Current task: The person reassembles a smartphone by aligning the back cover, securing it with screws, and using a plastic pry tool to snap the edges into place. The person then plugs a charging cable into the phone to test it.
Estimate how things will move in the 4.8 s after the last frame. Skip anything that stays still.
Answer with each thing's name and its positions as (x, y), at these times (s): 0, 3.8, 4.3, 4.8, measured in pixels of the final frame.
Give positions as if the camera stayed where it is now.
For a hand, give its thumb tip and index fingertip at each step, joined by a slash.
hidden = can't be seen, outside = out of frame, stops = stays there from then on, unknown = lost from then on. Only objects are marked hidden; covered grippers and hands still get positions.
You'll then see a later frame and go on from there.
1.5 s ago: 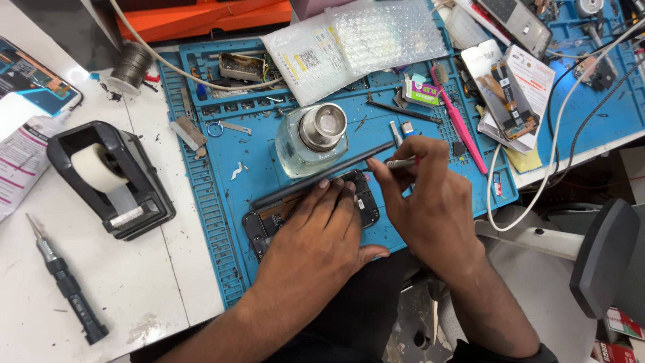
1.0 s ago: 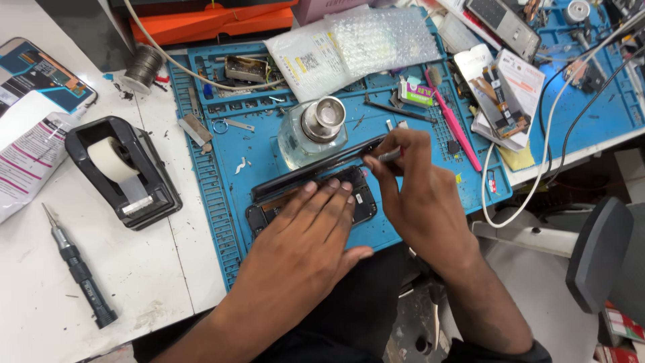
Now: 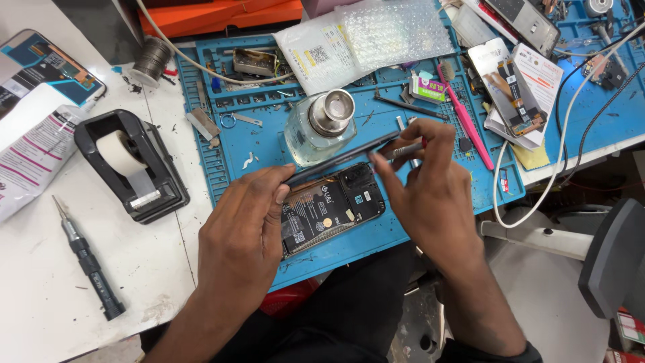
silver precision screwdriver with red cap: (405, 151) hidden outside (517, 158)
right hand: (379, 158)/(415, 132) (639, 0)/outside outside (523, 176)/(515, 180)

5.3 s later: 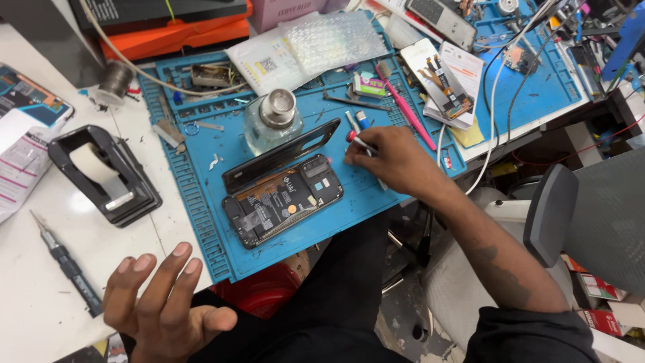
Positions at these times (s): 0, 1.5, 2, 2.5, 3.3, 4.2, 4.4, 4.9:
silver precision screwdriver with red cap: (364, 144) (433, 139) (384, 153) (388, 165) (371, 169) (376, 173) (374, 174) (331, 180)
opened black smartphone with exposed battery: (283, 201) (270, 209) (285, 198) stops
left hand: (234, 317)/(196, 265) (376, 215)/(327, 158) (364, 230)/(317, 183) (336, 246)/(298, 205) (342, 246)/(312, 200) (342, 245)/(304, 202) (343, 248)/(304, 206) (335, 248)/(300, 205)
right hand: (349, 161)/(351, 154) (402, 139)/(451, 114) (358, 164)/(394, 131) (362, 173)/(405, 141) (348, 180)/(385, 149) (352, 183)/(392, 155) (352, 185)/(390, 155) (336, 197)/(342, 163)

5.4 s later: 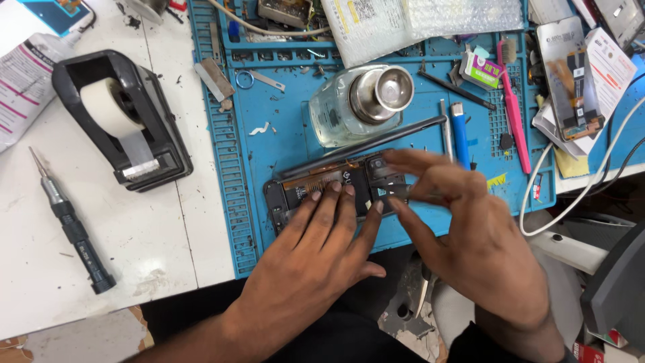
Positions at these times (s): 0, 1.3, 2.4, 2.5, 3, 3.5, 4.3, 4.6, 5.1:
silver precision screwdriver with red cap: (415, 192) (514, 181) (476, 176) (471, 175) (485, 175) (492, 176) (504, 188) stops
opened black smartphone with exposed battery: (336, 192) (335, 195) (308, 226) (304, 228) (309, 229) (311, 225) (336, 193) (333, 196) (328, 197)
left hand: (382, 276)/(367, 201) (333, 279)/(311, 217) (245, 276)/(247, 256) (242, 276)/(244, 258) (247, 279)/(248, 257) (251, 279)/(253, 255) (448, 205)/(442, 173) (432, 196)/(430, 179) (433, 199)/(428, 173)
right hand: (393, 201)/(432, 179) (479, 174)/(568, 153) (445, 178)/(518, 149) (442, 178)/(513, 148) (457, 174)/(530, 149) (464, 174)/(535, 155) (500, 188)/(545, 162) (499, 184)/(543, 158) (489, 182)/(539, 161)

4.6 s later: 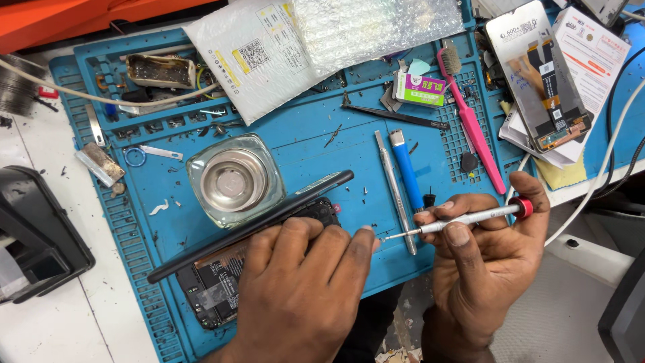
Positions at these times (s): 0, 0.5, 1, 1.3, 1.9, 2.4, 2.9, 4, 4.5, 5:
silver precision screwdriver with red cap: (466, 220) (463, 220) (461, 226) (461, 227) (460, 229) (460, 230) (465, 235) (410, 242) (359, 246) (376, 223)
opened black smartphone with exposed battery: (252, 266) (251, 266) (250, 266) (251, 266) (252, 265) (252, 264) (254, 263) (266, 257) stops
left hand: (369, 251)/(365, 231) (374, 252)/(365, 222) (368, 248)/(365, 227) (362, 246)/(361, 227) (356, 246)/(357, 222) (355, 241)/(355, 225) (345, 257)/(336, 228) (316, 273)/(317, 239) (313, 285)/(317, 243) (303, 290)/(312, 245)
right hand: (457, 221)/(513, 179) (447, 218)/(509, 183) (442, 225)/(509, 189) (440, 224)/(510, 193) (436, 226)/(508, 197) (433, 226)/(509, 197) (434, 227)/(521, 201) (380, 241)/(438, 215) (342, 249)/(371, 235) (338, 227)/(388, 201)

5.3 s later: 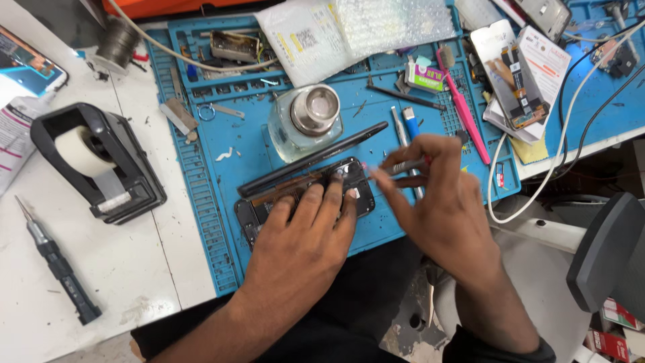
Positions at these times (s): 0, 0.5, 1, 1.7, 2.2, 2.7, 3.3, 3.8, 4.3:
silver precision screwdriver with red cap: (405, 166) (400, 171) (396, 168) (446, 171) (421, 171) (425, 173) (386, 167) (394, 150) (400, 147)
opened black smartphone with exposed battery: (304, 204) (304, 204) (304, 203) (305, 207) (309, 221) (313, 224) (309, 212) (303, 205) (300, 205)
left hand: (337, 230)/(346, 193) (341, 228)/(347, 193) (338, 229)/(346, 191) (288, 258)/(288, 244) (298, 282)/(300, 275) (306, 292)/(305, 283) (302, 277)/(303, 270) (298, 281)/(300, 260) (299, 274)/(299, 259)
right hand: (379, 171)/(418, 149) (379, 176)/(417, 155) (381, 180)/(405, 153) (422, 170)/(477, 142) (395, 174)/(447, 150) (396, 175)/(450, 150) (364, 173)/(391, 139) (367, 158)/(404, 137) (374, 150)/(412, 132)

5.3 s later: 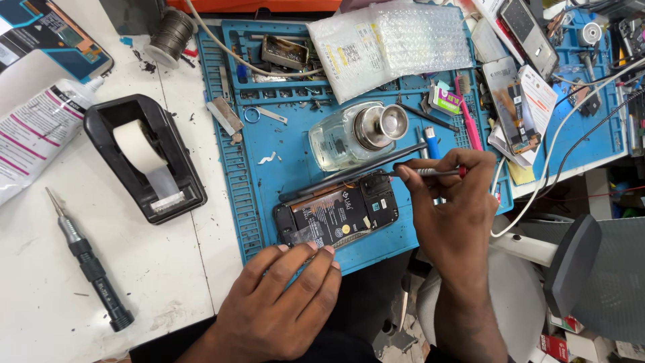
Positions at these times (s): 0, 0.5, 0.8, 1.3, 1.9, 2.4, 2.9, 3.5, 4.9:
silver precision screwdriver with red cap: (431, 172) (429, 174) (430, 174) (420, 174) (479, 183) (459, 189) (439, 216) (436, 207) (441, 239)
opened black smartphone with exposed battery: (336, 214) (336, 213) (335, 213) (334, 214) (330, 216) (322, 226) (324, 227) (323, 228) (335, 215)
left hand: (336, 282)/(333, 267) (334, 286)/(334, 270) (333, 288)/(333, 274) (328, 287)/(329, 272) (320, 283)/(319, 269) (311, 291)/(309, 287) (314, 293)/(314, 288) (314, 293)/(314, 289) (360, 274)/(356, 240)
right hand: (406, 168)/(448, 162) (405, 171)/(446, 163) (405, 174)/(448, 164) (402, 179)/(436, 164) (444, 177)/(510, 152) (434, 190)/(479, 163) (423, 216)/(473, 192) (417, 207)/(465, 187) (421, 239)/(480, 217)

